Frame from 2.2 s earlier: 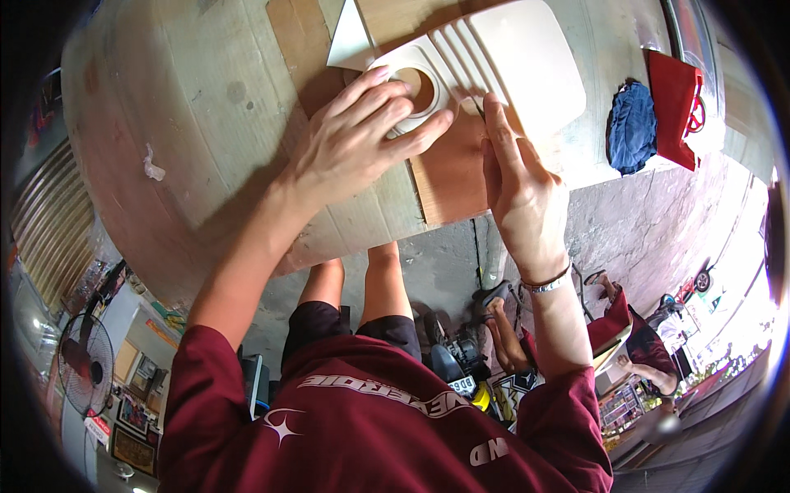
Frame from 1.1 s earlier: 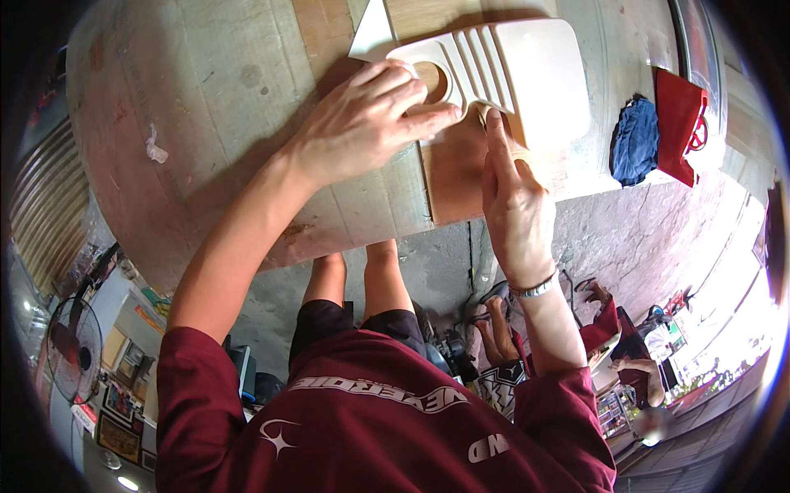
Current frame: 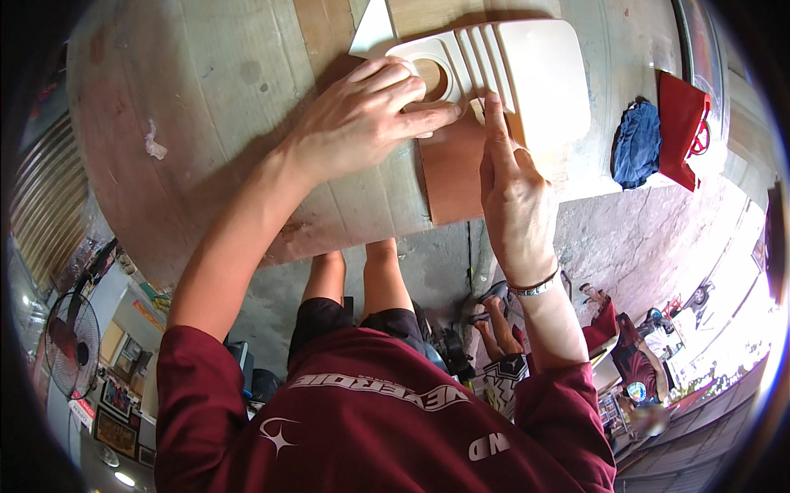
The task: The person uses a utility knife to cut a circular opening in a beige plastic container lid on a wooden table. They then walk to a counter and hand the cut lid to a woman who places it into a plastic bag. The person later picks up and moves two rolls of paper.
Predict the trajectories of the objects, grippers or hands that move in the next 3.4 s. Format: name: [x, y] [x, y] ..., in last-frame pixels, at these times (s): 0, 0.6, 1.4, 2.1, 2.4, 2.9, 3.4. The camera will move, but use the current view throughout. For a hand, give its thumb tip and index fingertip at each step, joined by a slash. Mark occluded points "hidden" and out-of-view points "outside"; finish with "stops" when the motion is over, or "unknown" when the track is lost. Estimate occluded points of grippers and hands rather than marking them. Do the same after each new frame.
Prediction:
yellow utility knife: [484, 113] [494, 137] [484, 114] [500, 125] [486, 115] [480, 119] [599, 184]
beige plastic lid section with round hole: [426, 79] [426, 79] [426, 79] [426, 79] [426, 79] [426, 79] [405, 163]
left hand: [416, 128]/[448, 112] [411, 123]/[453, 112] [415, 124]/[450, 109] [418, 126]/[457, 110] [414, 126]/[446, 110] [412, 125]/[449, 113] [400, 216]/[431, 187]
right hand: [495, 152]/[495, 96] [499, 166]/[510, 112] [496, 162]/[499, 95] [497, 149]/[515, 102] [491, 146]/[500, 92] [494, 168]/[497, 97] [584, 194]/[617, 172]

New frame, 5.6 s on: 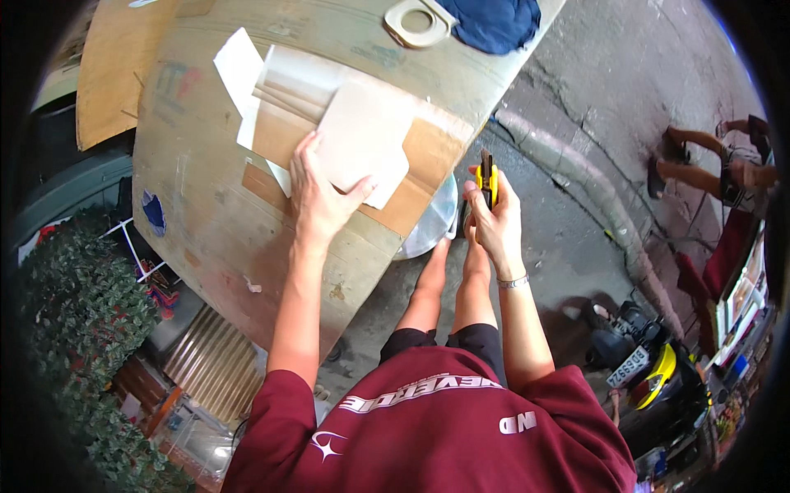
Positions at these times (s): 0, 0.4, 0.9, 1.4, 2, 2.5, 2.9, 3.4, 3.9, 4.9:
yellow utility knife: [486, 181] [512, 206] [511, 202] [512, 202] [494, 199] [497, 198] [487, 207] [465, 193] [456, 187] [443, 189]
beige ribbed plastic lid: [363, 142] [348, 137] [356, 127] [335, 157] [349, 151] [297, 200] [339, 164] [362, 169] [378, 164] [382, 168]
left hand: [368, 176]/[316, 130] [343, 161]/[296, 132] [354, 158]/[313, 91] [308, 165]/[306, 117] [356, 215]/[355, 202] [273, 226]/[254, 214] [331, 152]/[296, 116] [382, 206]/[356, 138] [412, 192]/[365, 130] [418, 197]/[362, 136]
right hand: [468, 181]/[470, 171] [498, 205]/[496, 194] [501, 201]/[498, 189] [505, 212]/[506, 185] [488, 209]/[493, 177] [490, 210]/[491, 184] [481, 217]/[485, 193] [463, 212]/[469, 180] [452, 208]/[461, 176] [446, 212]/[455, 170]

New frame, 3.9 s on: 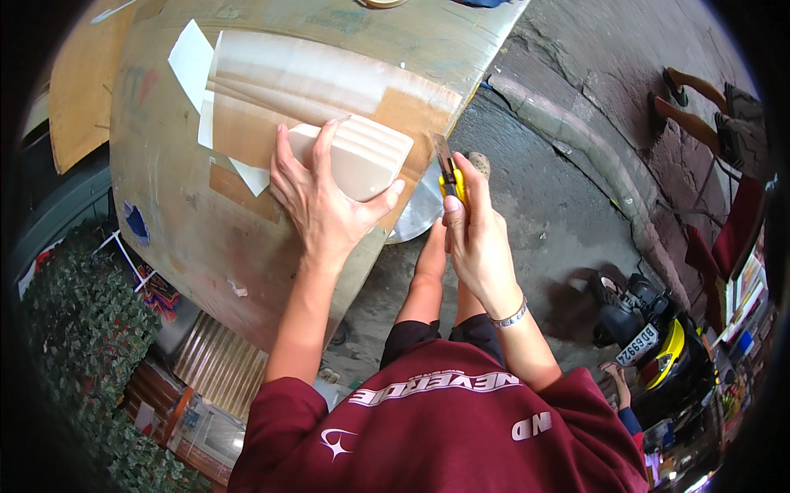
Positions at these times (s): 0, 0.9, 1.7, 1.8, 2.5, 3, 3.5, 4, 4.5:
yellow utility knife: [449, 177] [434, 182] [430, 175] [427, 175] [427, 171] [428, 175] [427, 181] [428, 182] [427, 165]
right hand: [445, 202]/[455, 164] [439, 209]/[448, 158] [437, 203]/[442, 153] [435, 202]/[441, 151] [433, 202]/[442, 148] [431, 204]/[446, 150] [427, 213]/[444, 159] [428, 221]/[443, 168] [429, 200]/[447, 146]

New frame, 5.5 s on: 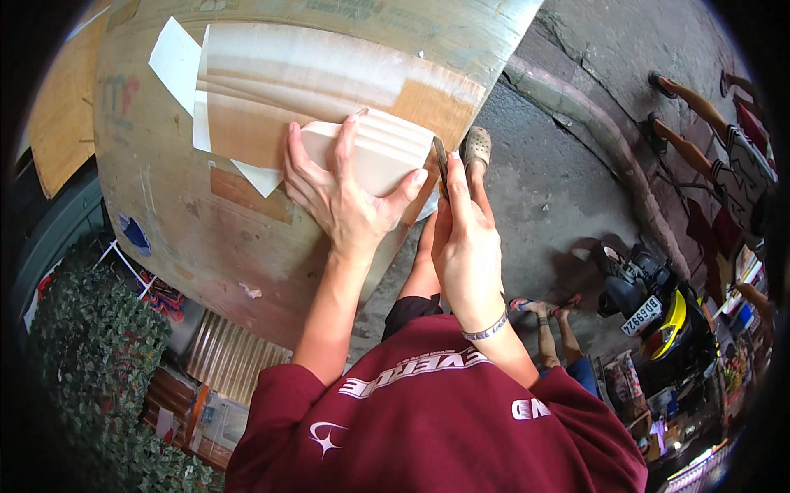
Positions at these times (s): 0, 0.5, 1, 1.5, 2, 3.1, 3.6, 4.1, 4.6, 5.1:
yellow utility knife: [443, 173] [443, 176] [444, 183] [445, 166] [443, 173] [485, 173] [453, 164] [451, 171] [466, 182] [450, 165]
beige ribbed plastic lid: [370, 154] [371, 155] [371, 156] [372, 157] [371, 156] [356, 161] stops
right hand: [441, 205]/[459, 154] [440, 215]/[458, 165] [443, 219]/[461, 170] [441, 198]/[466, 146] [441, 209]/[457, 156] [473, 197]/[484, 161] [456, 190]/[456, 146] [453, 203]/[458, 155] [464, 203]/[467, 158] [454, 192]/[454, 147]

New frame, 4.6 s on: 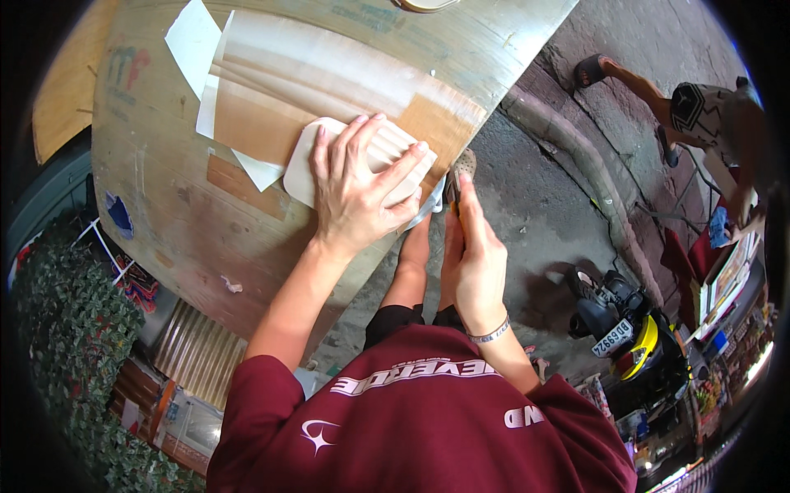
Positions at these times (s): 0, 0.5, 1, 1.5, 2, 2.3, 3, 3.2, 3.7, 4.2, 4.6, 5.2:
yellow utility knife: [456, 195] [442, 177] [452, 198] [481, 157] [500, 165] [477, 164] [479, 166] [472, 170] [494, 133] [459, 140] [454, 154] [410, 146]
beige ribbed plastic lid: [355, 165] [355, 165] [355, 166] [344, 168] [320, 142] [318, 142] [331, 116] stops
right hand: [451, 214]/[459, 172] [443, 203]/[448, 161] [451, 217]/[459, 177] [478, 165]/[483, 183] [487, 177]/[493, 169] [469, 186]/[475, 158] [474, 189]/[478, 155] [470, 193]/[474, 155] [489, 147]/[494, 117] [456, 170]/[462, 126] [457, 182]/[461, 140] [417, 174]/[418, 130]

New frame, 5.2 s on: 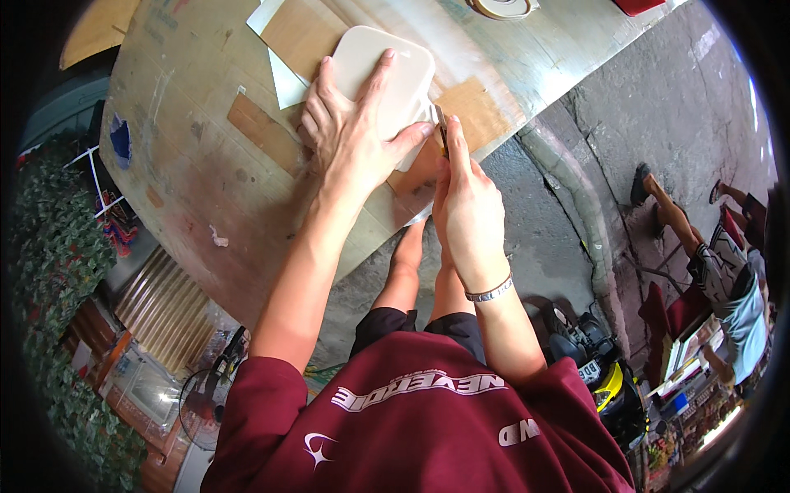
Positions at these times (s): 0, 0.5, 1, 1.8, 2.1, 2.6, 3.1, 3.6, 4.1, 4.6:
yellow utility knife: [443, 136] [447, 136] [451, 148] [452, 135] [452, 140] [453, 151] [458, 135] [453, 142] [457, 149] [469, 154]
left hand: [419, 125]/[396, 53] [425, 125]/[406, 59] [427, 124]/[408, 62] [427, 127]/[407, 59] [428, 126]/[406, 60] [432, 120]/[411, 58] [433, 119]/[412, 59] [431, 121]/[411, 59] [430, 124]/[399, 58] [435, 121]/[410, 58]
right hand: [443, 164]/[454, 123] [441, 174]/[458, 127] [445, 192]/[460, 132] [446, 168]/[460, 118] [446, 178]/[460, 122] [447, 194]/[462, 135] [454, 164]/[465, 115] [450, 183]/[463, 125] [450, 192]/[465, 135] [464, 180]/[472, 130]

